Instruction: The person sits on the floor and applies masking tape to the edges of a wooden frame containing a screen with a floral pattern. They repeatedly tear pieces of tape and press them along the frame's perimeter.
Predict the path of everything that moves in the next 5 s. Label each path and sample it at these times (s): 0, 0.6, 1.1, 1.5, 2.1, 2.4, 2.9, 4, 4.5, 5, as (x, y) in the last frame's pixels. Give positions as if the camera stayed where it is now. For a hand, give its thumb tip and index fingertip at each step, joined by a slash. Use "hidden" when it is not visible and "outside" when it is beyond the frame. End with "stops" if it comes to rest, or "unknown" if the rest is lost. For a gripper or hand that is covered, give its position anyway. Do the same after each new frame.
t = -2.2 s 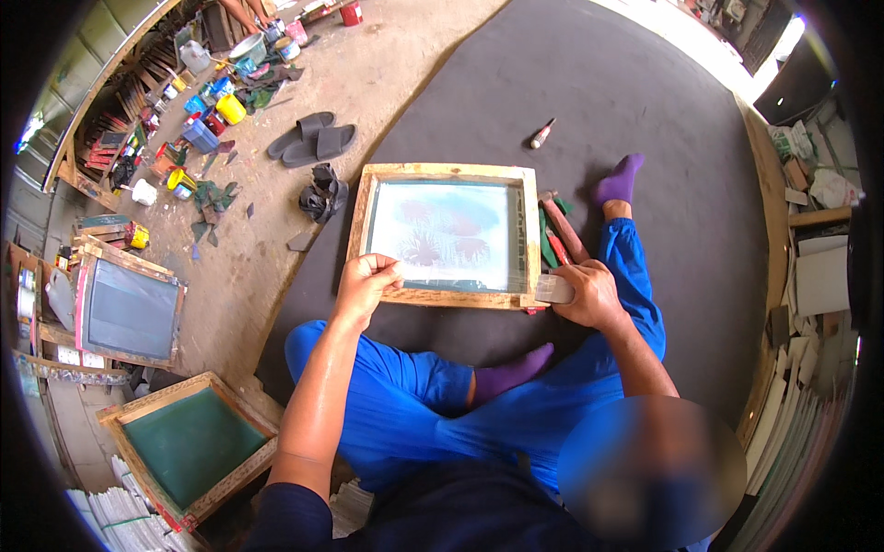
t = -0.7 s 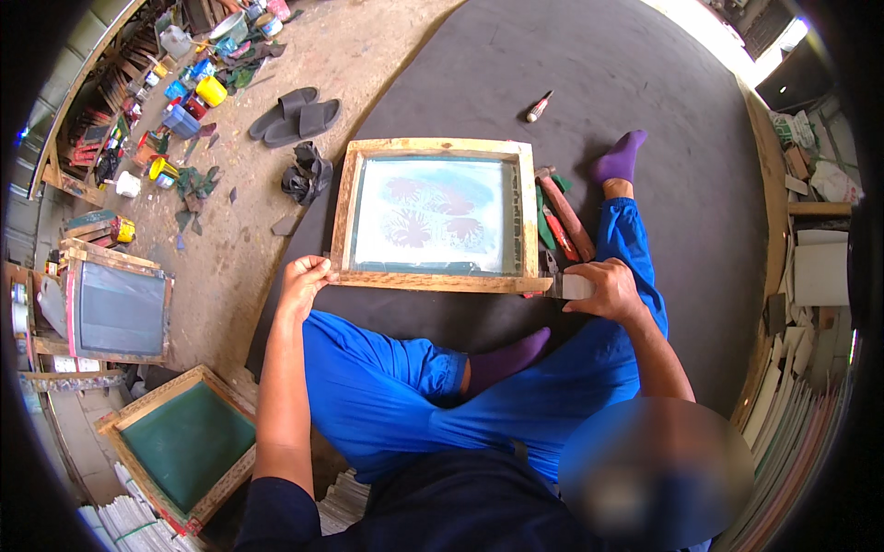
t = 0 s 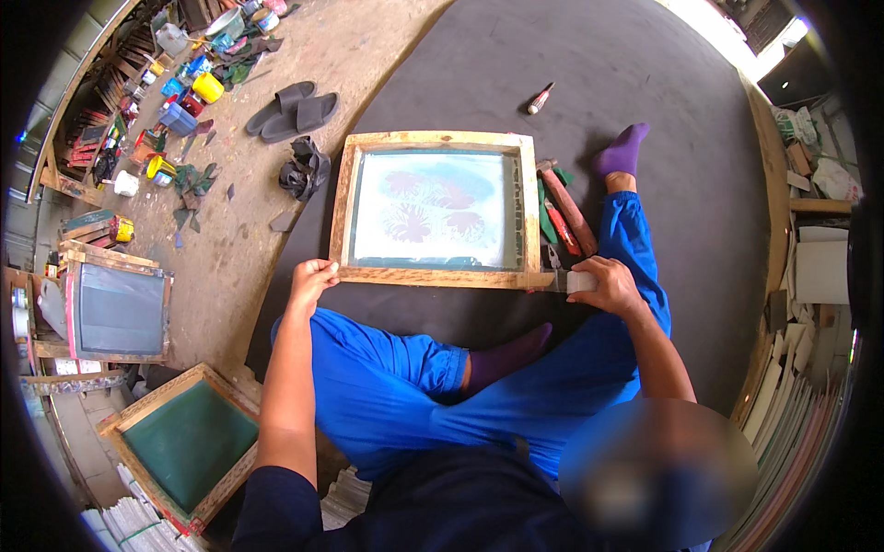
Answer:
red utility knife: (561, 228) (561, 228) (561, 228) (561, 228) (554, 216) (552, 218) (576, 203) (535, 303) (565, 275) (597, 256)
strip of clear tape: (447, 279) (445, 277) (448, 276) (442, 273) (444, 277) (443, 277) (444, 275) (443, 274) (442, 272) (435, 249)
left hand: (335, 263)/(336, 267) (343, 265)/(341, 269) (344, 267)/(338, 267) (343, 265)/(339, 266) (341, 268)/(337, 269) (342, 268)/(337, 269) (344, 266)/(340, 268) (346, 263)/(342, 266) (341, 263)/(338, 265) (297, 215)/(297, 216)
right hand: (573, 300)/(577, 268) (560, 298)/(565, 269) (558, 296)/(561, 268) (543, 309)/(537, 269) (563, 231)/(563, 231) (562, 230)/(563, 230) (580, 218)/(585, 217) (536, 318)/(538, 291) (559, 293)/(581, 264) (594, 273)/(604, 268)

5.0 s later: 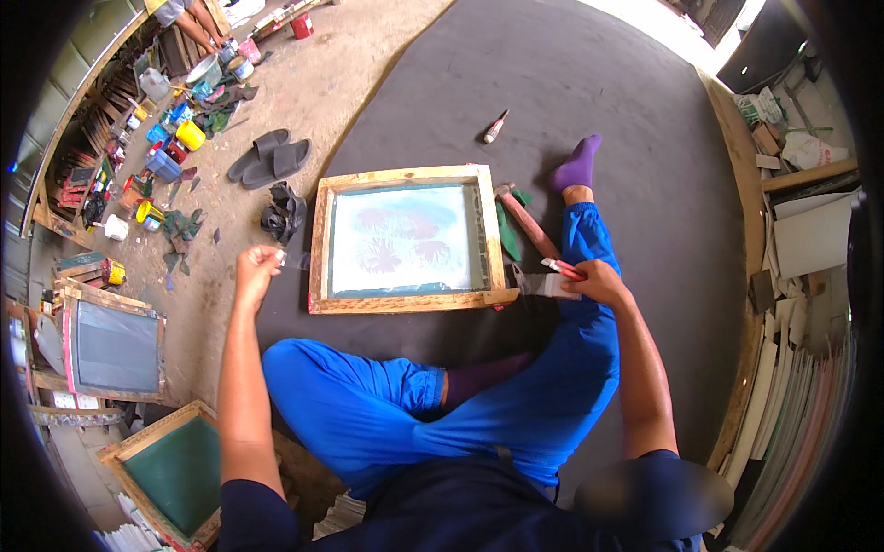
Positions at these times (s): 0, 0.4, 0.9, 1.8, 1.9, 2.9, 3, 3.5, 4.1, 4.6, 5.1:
tape roll with red core: (561, 286) (549, 198) stops
red utility knife: (562, 268) (543, 200) (552, 233) stops
strip of clear tape: (407, 276) (407, 230) (442, 190) (393, 215) (394, 227) (409, 288) (407, 290) (408, 295) (403, 298) stops
left hand: (280, 253)/(281, 253) (303, 153)/(295, 155) (352, 110)/(338, 109) (274, 182)/(271, 180) (275, 190)/(272, 188) (316, 287)/(315, 286) (315, 289)/(314, 289) (321, 295)/(318, 292) (322, 295)/(314, 288) (324, 298)/(326, 295) (327, 306)/(329, 302)
right hand: (562, 284)/(572, 279) (543, 215)/(553, 213) (495, 225)/(504, 196) (505, 258)/(505, 256) (507, 259)/(508, 256) (504, 280)/(507, 275) (504, 279)/(510, 272) (504, 285)/(504, 280) (506, 285)/(503, 282) (501, 289)/(500, 286) (501, 293)/(496, 293)

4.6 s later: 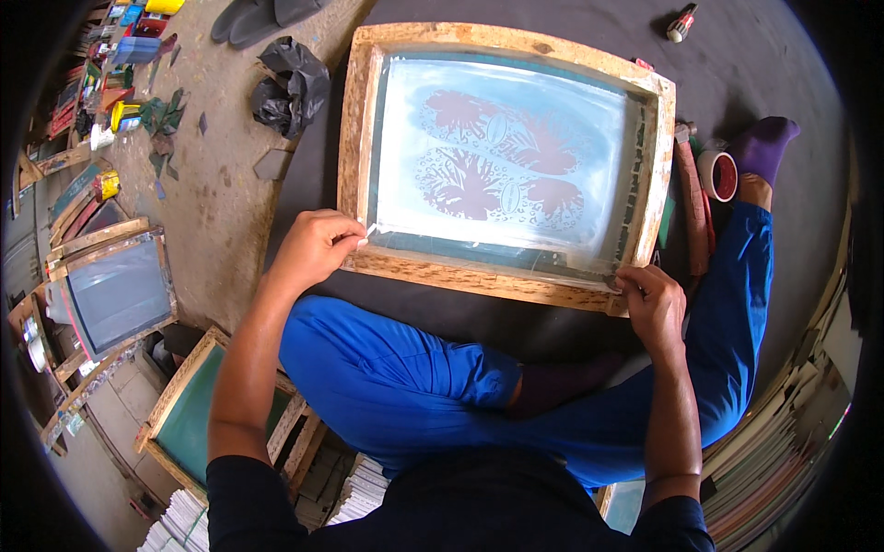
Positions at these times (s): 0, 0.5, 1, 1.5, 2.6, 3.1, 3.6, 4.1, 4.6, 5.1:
red utility knife: (709, 222) (709, 222) (709, 222) (709, 222) (709, 222) (709, 222) (709, 222) (709, 222) (702, 202) (712, 207)
strip of clear tape: (489, 262) (489, 269) (487, 269) (488, 268) (499, 258) (498, 234) (494, 215) (480, 224) stops
left hand: (360, 239)/(362, 233) (364, 249)/(367, 239) (363, 254)/(368, 242) (363, 254)/(369, 241) (384, 295)/(400, 235) (388, 260)/(394, 230) (389, 249)/(388, 217) (578, 259)/(586, 248) (589, 265)/(593, 259) (594, 269)/(594, 262)
right hand: (626, 281)/(624, 273) (624, 287)/(616, 279) (623, 288)/(614, 281) (625, 288)/(612, 282) (601, 319)/(612, 274) (604, 291)/(603, 261) (598, 280)/(600, 246) (606, 276)/(611, 253) (702, 207)/(706, 201) (717, 209)/(716, 206)

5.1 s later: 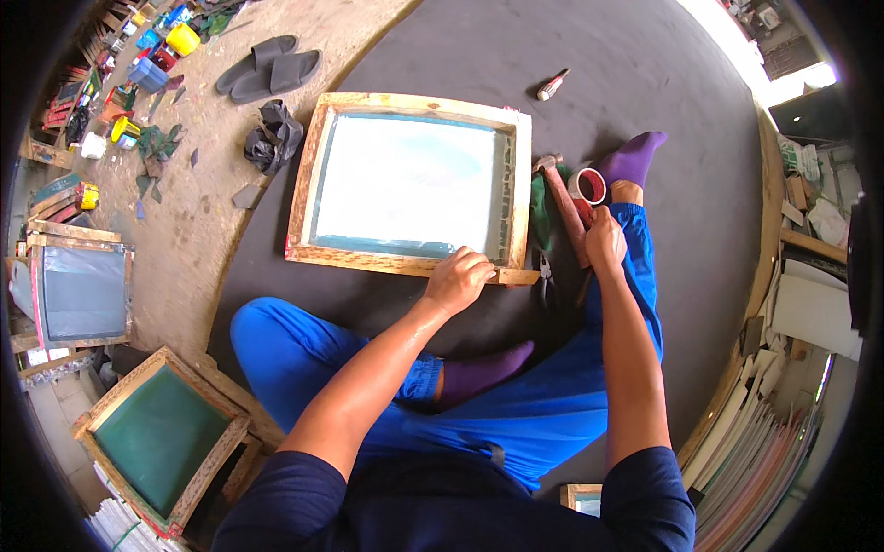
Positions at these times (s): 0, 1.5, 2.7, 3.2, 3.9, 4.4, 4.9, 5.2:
red utility knife: (590, 215) (527, 252) (512, 256) (504, 268) (584, 243) (565, 258) stops
right hand: (595, 216)/(596, 216) (536, 261)/(538, 245) (527, 252)/(534, 245) (516, 268)/(523, 253) (577, 249)/(593, 247) (504, 289)/(501, 253) (503, 283)/(505, 265) (495, 288)/(497, 255)

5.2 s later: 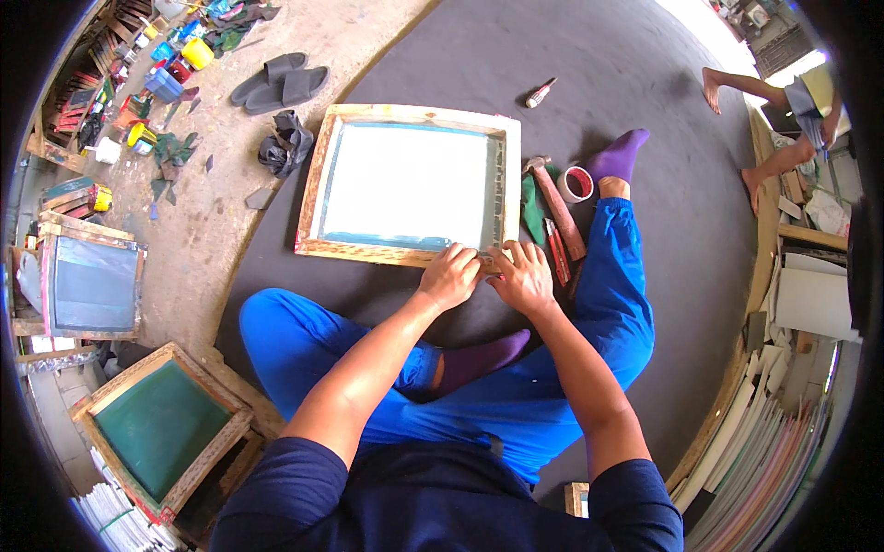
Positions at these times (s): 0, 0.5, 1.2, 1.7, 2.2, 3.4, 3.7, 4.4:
left hand: (476, 276)/(477, 265) (436, 297)/(445, 264) (375, 283)/(393, 247) (327, 252)/(332, 243) (335, 269)/(338, 244) (326, 269)/(335, 238) (331, 261)/(338, 237) (373, 286)/(382, 249)
right hand: (492, 282)/(491, 249) (488, 277)/(483, 259) (460, 271)/(448, 247) (464, 268)/(451, 248) (426, 276)/(427, 251) (435, 277)/(441, 245) (454, 275)/(460, 250) (529, 236)/(538, 226)

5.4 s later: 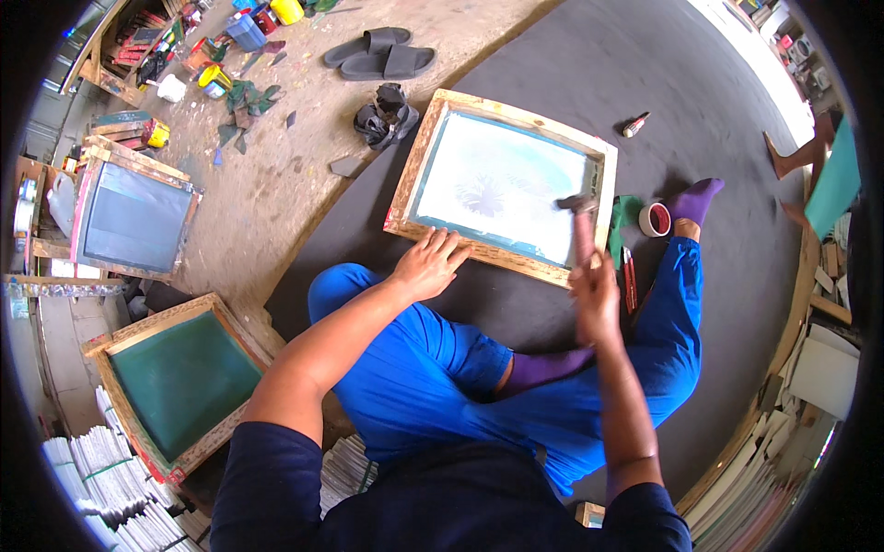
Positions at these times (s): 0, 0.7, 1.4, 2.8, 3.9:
hammer with reddish handle: (583, 243) (504, 275) (515, 273) (464, 255) (630, 229)
left hand: (453, 276)/(468, 246) (447, 280)/(465, 250) (444, 269)/(458, 234) (425, 264)/(426, 228) (474, 310)/(488, 260)
right hand: (577, 274)/(588, 251) (503, 300)/(505, 263) (517, 300)/(518, 261) (474, 281)/(464, 240) (626, 247)/(634, 209)

